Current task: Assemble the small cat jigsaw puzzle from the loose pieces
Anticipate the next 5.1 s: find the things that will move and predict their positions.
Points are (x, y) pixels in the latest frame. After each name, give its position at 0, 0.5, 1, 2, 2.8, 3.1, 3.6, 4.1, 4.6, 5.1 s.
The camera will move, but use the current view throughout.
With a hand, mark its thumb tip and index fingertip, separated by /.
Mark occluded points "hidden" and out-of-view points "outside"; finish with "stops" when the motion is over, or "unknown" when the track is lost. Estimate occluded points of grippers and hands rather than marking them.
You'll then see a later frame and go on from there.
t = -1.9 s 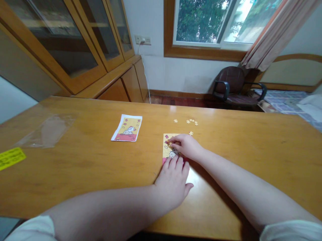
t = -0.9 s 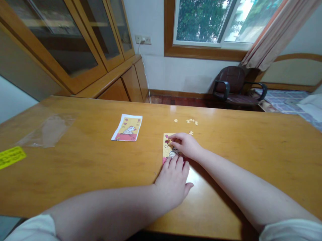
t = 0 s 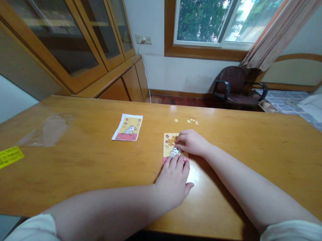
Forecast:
small yellow jigsaw piece: (192, 132) (192, 132) (192, 132) (192, 132) (192, 132) (192, 132) (191, 132) (191, 132) (190, 132) (176, 142)
right hand: (176, 146)/(176, 145) (174, 142)/(172, 143) (173, 143)/(174, 143) (174, 142)/(170, 142) (173, 143)/(170, 143) (173, 144)/(169, 143) (188, 129)/(185, 129) (192, 133)/(191, 133) (193, 135)/(190, 133) (181, 145)/(177, 143)

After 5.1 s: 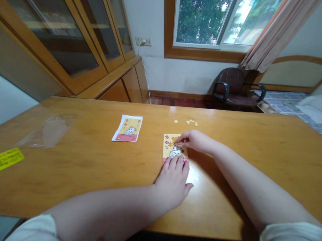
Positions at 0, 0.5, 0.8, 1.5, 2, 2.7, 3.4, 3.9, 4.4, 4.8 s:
right hand: (181, 145)/(176, 144) (175, 148)/(171, 146) (175, 146)/(172, 145) (176, 156)/(175, 154) (176, 156)/(172, 151) (174, 156)/(171, 150) (174, 153)/(173, 148) (174, 155)/(171, 149) stops

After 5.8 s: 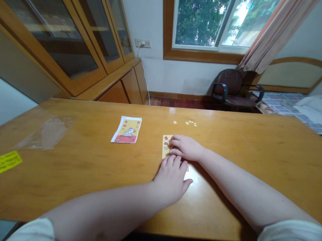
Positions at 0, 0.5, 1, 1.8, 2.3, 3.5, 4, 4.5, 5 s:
small yellow jigsaw piece: (191, 122) (191, 122) (191, 123) (191, 125) (191, 127) (171, 136) (170, 136) hidden hidden
left hand: (192, 180)/(186, 164) (185, 168)/(184, 162) (170, 145)/(164, 143) unknown
right hand: (169, 152)/(169, 149) (194, 126)/(191, 124) (191, 126)/(189, 123) (192, 127)/(191, 127) (193, 127)/(193, 128) (173, 139)/(172, 138) (175, 137)/(173, 138) (176, 137)/(177, 142) (186, 126)/(185, 130)

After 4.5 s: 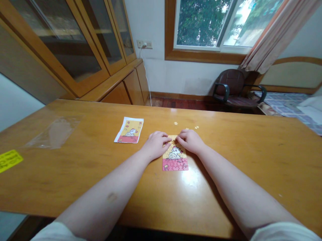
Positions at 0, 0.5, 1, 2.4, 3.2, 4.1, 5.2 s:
small yellow jigsaw piece: (187, 129) (187, 130) (187, 130) (174, 140) (174, 141) (175, 141) hidden
left hand: (171, 144)/(172, 141) (171, 145)/(172, 139) (171, 144)/(172, 139) (171, 145)/(173, 139) (170, 144)/(172, 144) (173, 147)/(172, 146) (176, 153)/(176, 145)
right hand: (177, 138)/(178, 143) (186, 128)/(185, 131) (189, 131)/(188, 131) (175, 143)/(174, 142) (176, 143)/(177, 145) (176, 144)/(179, 146) (194, 128)/(193, 128)

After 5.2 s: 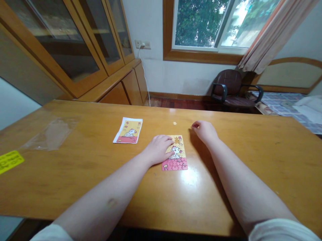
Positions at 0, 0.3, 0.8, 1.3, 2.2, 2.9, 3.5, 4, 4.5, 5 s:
small yellow jigsaw piece: (192, 127) (179, 137) (176, 140) (176, 140) (177, 141) hidden hidden hidden hidden hidden
small yellow jigsaw piece: (175, 123) (175, 123) (175, 123) (175, 123) (175, 123) (175, 123) (181, 127) (186, 131) (181, 137) (178, 137)
left hand: (175, 153)/(175, 145) (174, 149)/(173, 145) (174, 150)/(173, 145) (174, 150)/(173, 145) (174, 151)/(176, 143) (174, 148)/(177, 144) (171, 143)/(174, 139) (169, 141)/(172, 138) (169, 141)/(172, 139) (170, 144)/(171, 139)
right hand: (193, 128)/(192, 128) (180, 137)/(180, 138) (178, 141)/(176, 142) (177, 141)/(176, 141) (179, 141)/(182, 141) (181, 130)/(181, 130) (183, 128)/(181, 125) (186, 132)/(187, 131) (182, 137)/(181, 137) (180, 138)/(180, 136)

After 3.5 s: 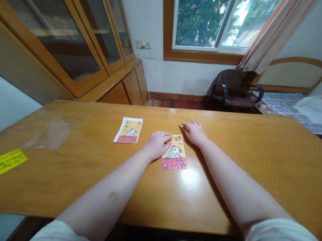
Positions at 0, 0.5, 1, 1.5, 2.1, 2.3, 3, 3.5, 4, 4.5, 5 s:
small yellow jigsaw piece: (182, 127) (186, 131) (181, 136) (178, 137) (180, 138) (178, 137) (177, 138) stops
left hand: (171, 143)/(175, 139) (169, 140)/(172, 138) (169, 140)/(172, 139) (170, 144)/(171, 139) (170, 145)/(171, 141) (170, 145)/(172, 141) (171, 145)/(171, 141) (171, 145)/(173, 140) (173, 147)/(175, 141) stops
right hand: (183, 128)/(181, 125) (186, 132)/(187, 131) (182, 137)/(181, 136) (180, 138)/(180, 136) (181, 140)/(181, 139) (180, 139)/(179, 139) (178, 139)/(176, 139) stops

